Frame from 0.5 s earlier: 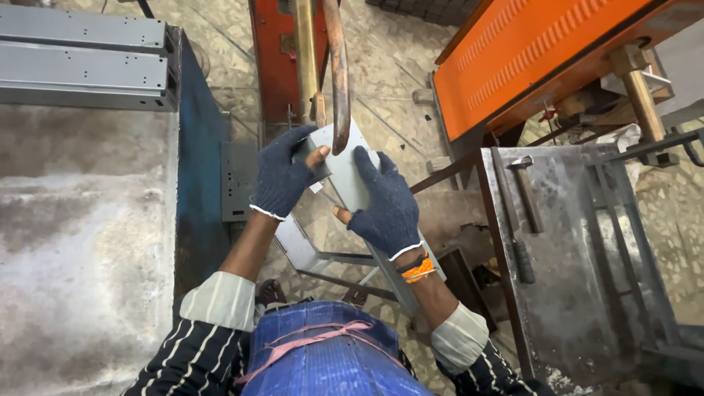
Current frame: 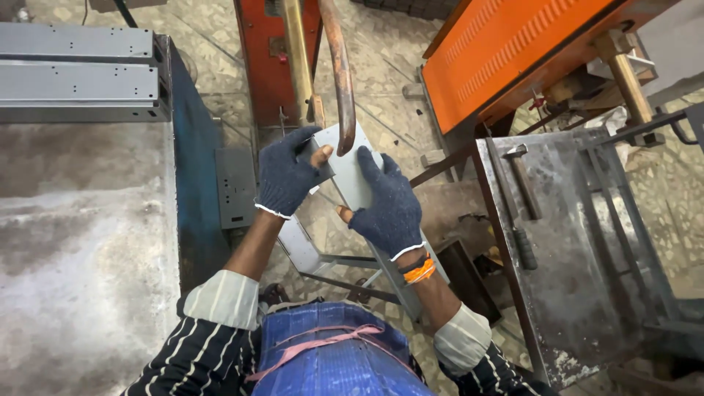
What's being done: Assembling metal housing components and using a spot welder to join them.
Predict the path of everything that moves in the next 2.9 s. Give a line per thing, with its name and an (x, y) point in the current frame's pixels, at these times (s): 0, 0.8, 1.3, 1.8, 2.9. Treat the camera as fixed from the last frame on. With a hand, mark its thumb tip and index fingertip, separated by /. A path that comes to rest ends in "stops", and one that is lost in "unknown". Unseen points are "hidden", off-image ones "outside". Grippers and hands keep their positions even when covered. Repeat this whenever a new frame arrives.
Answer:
gray sheet-metal housing frame: (352, 187) (355, 183) (356, 186) (362, 193) (367, 200)
left hand: (331, 147)/(316, 130) (326, 142)/(287, 90) (314, 144)/(318, 126) (315, 149)/(316, 136) (319, 153)/(319, 139)
right hand: (340, 213)/(365, 148) (347, 206)/(362, 141) (350, 209)/(359, 143) (360, 215)/(364, 153) (365, 221)/(369, 160)

